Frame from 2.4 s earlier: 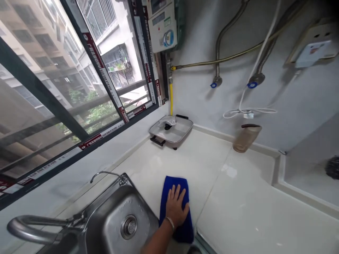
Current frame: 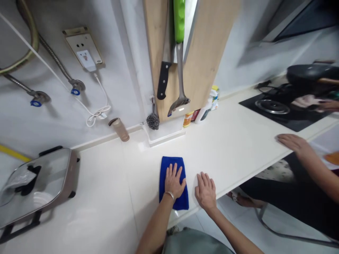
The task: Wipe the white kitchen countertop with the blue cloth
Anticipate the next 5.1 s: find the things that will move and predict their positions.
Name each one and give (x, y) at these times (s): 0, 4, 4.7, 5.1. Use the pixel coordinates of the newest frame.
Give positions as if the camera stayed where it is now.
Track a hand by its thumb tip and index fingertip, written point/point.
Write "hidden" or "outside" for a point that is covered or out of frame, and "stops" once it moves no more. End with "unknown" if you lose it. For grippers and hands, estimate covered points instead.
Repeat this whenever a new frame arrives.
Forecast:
blue cloth: (174, 183) (185, 162) (189, 159) (153, 172)
left hand: (184, 180)/(181, 166) (145, 168)/(138, 163) (124, 180)/(117, 175) (123, 182)/(117, 176)
right hand: (199, 187)/(198, 175) (174, 161)/(172, 150) (179, 153)/(179, 143) (145, 177)/(140, 164)

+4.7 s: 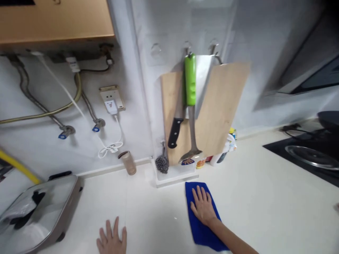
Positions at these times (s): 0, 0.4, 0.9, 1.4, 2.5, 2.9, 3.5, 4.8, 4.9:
blue cloth: (204, 215) (158, 225) (148, 195) (146, 189) (200, 242) (203, 244) outside (206, 246) (207, 243)
left hand: (121, 230)/(115, 219) (120, 232)/(116, 221) (121, 234)/(116, 223) (121, 234)/(116, 224) (177, 235)/(174, 228) outside outside unknown
right hand: (192, 203)/(192, 189) (147, 231)/(143, 210) (139, 189)/(143, 177) (137, 185)/(141, 174) (215, 236)/(211, 228) (210, 232)/(199, 220) (194, 212)/(190, 213) outside outside

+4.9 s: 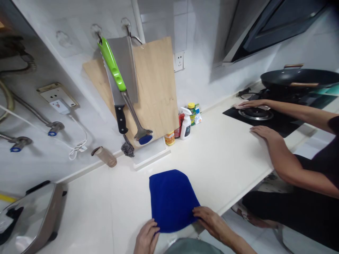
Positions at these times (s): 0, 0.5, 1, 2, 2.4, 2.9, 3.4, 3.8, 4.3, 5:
blue cloth: (173, 200) (159, 193) (165, 205) (167, 211) (169, 212) (169, 185) (166, 204) (164, 201) (168, 185) (159, 172)
left hand: (156, 233)/(159, 228) (134, 198)/(136, 194) (139, 187)/(141, 184) (147, 220)/(151, 212) (166, 199)/(169, 193) (157, 181)/(162, 177) (150, 223)/(155, 217) (116, 208)/(116, 200) (111, 206)/(108, 198) (114, 204)/(108, 197)
right hand: (200, 219)/(193, 215) (192, 181)/(187, 175) (176, 179)/(172, 177) (185, 201)/(183, 192) (184, 203)/(182, 196) (178, 193)/(174, 185) (167, 222)/(161, 216) (162, 203)/(160, 192) (166, 192)/(163, 181) (152, 174)/(156, 165)

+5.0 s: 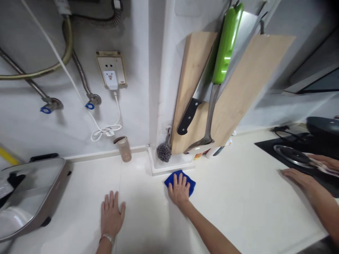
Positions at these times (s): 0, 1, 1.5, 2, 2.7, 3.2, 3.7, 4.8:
blue cloth: (180, 183) (249, 227) (247, 208) (222, 175) (203, 193) (209, 212) (205, 194) (180, 208)
right hand: (171, 184)/(176, 174) (235, 226)/(240, 212) (234, 206)/(241, 197) (211, 172)/(219, 167) (195, 202)/(193, 185) (211, 217)/(210, 202) (198, 196)/(202, 184) (171, 212)/(175, 193)

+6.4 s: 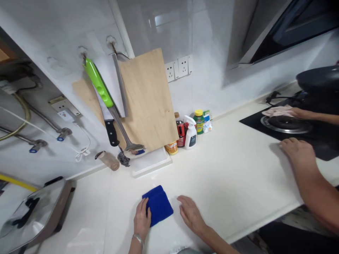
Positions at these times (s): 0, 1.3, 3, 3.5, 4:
blue cloth: (157, 205) (155, 196) (174, 193) (185, 192) (174, 173)
left hand: (147, 208)/(147, 199) (137, 192)/(132, 187) (136, 195)/(132, 188) (122, 196)/(119, 191) (121, 199)/(117, 193)
right hand: (184, 207)/(177, 199) (149, 205)/(146, 194) (171, 198)/(166, 185) (182, 195)/(180, 182) (169, 175)/(172, 166)

